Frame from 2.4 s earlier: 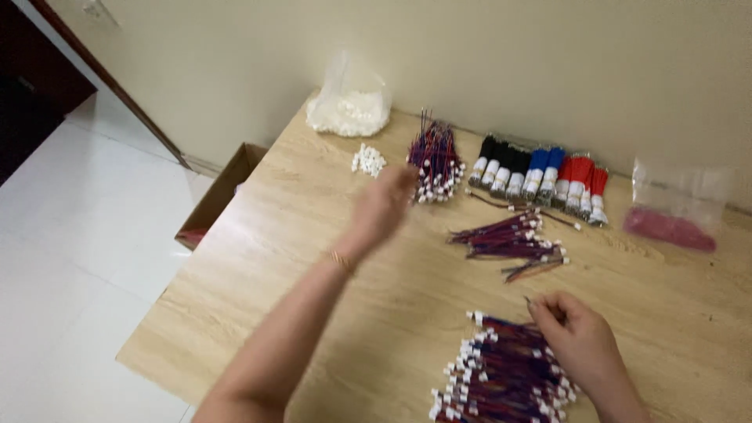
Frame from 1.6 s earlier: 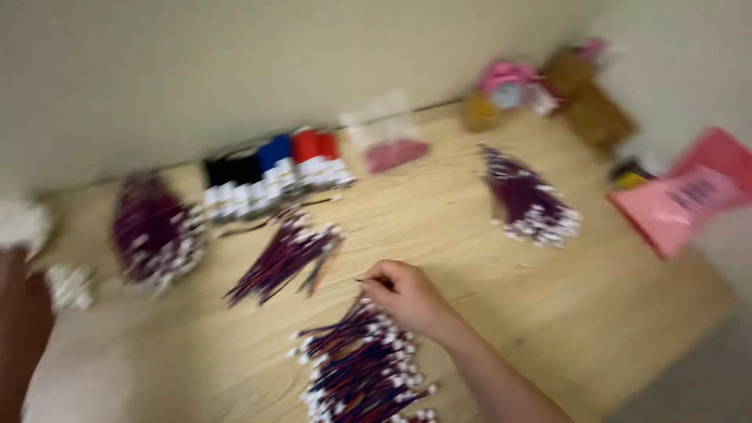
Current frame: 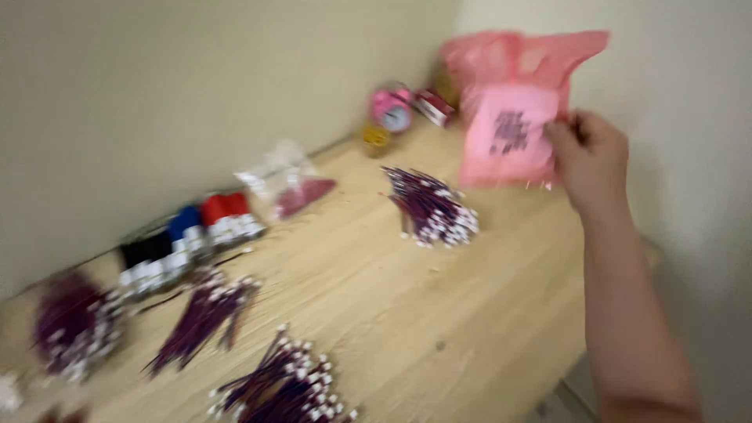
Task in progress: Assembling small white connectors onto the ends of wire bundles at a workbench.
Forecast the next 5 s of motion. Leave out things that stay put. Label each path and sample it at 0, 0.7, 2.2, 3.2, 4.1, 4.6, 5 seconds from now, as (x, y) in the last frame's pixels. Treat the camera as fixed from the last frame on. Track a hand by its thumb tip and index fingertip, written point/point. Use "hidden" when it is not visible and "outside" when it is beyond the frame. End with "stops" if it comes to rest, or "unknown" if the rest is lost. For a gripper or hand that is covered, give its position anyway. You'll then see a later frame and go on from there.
pink plastic bag of connectors: (517, 112) (149, 395) (192, 406) (189, 394) stops
short red and blue wire bundle: hidden (216, 319) (234, 325) hidden (216, 309) stops
right hand: (550, 130)/(554, 139) (230, 342)/(227, 308) (195, 377)/(199, 355) (186, 360)/(194, 350) (191, 349)/(195, 349) (195, 348)/(201, 349) (200, 344)/(213, 348)

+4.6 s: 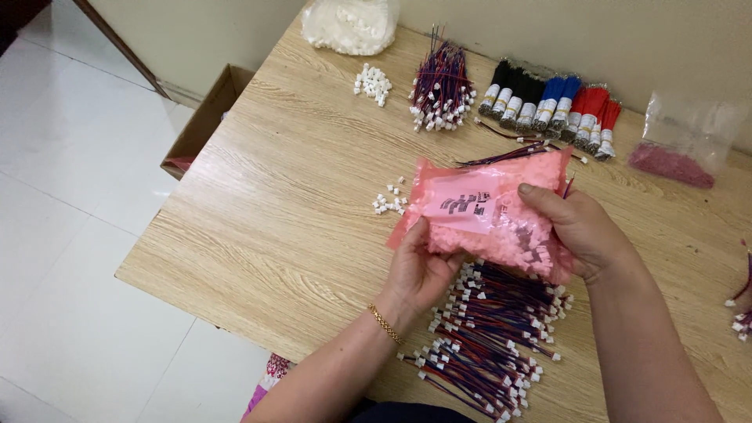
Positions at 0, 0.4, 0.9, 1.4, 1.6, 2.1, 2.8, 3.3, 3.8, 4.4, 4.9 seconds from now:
pink plastic bag of connectors: (484, 214) (485, 215) (489, 214) (494, 219) (504, 225) (501, 222) (509, 150) (573, 147) (634, 218) outside outside
short red and blue wire bundle: (569, 188) (569, 189) (576, 187) (581, 196) (596, 213) (599, 226) (575, 240) hidden hidden hidden hidden
left hand: (427, 219)/(444, 211) (431, 219)/(448, 211) (432, 218)/(448, 210) (439, 221)/(448, 220) (446, 225)/(449, 218) (452, 219)/(453, 210) (515, 54)/(532, 42) (601, 50)/(606, 61) (743, 134)/(746, 140) (509, 151)/(517, 127) (426, 161)/(426, 148)
right hand: (519, 194)/(510, 198) (521, 195)/(517, 206) (526, 196)/(518, 198) (534, 204)/(529, 202) (548, 218)/(541, 215) (550, 228)/(548, 227) (544, 226)/(539, 218) (597, 231)/(603, 219) (704, 220)/(710, 218) outside outside

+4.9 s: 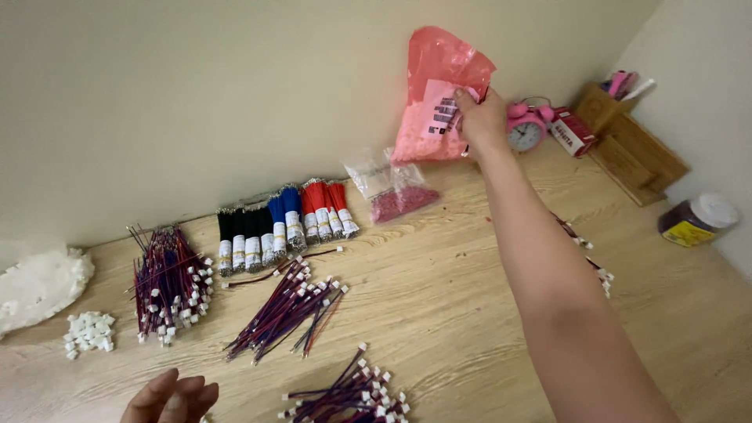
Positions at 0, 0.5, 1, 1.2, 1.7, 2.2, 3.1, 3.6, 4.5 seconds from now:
pink plastic bag of connectors: (441, 100) (427, 141) stops
short red and blue wire bundle: hidden hidden (294, 421) outside outside outside outside outside outside
left hand: (178, 400)/(177, 377) (170, 383)/(162, 369) outside outside outside outside outside (213, 420)/(205, 419) outside
right hand: (457, 91)/(459, 91) (462, 130)/(471, 121) outside outside outside outside outside outside outside

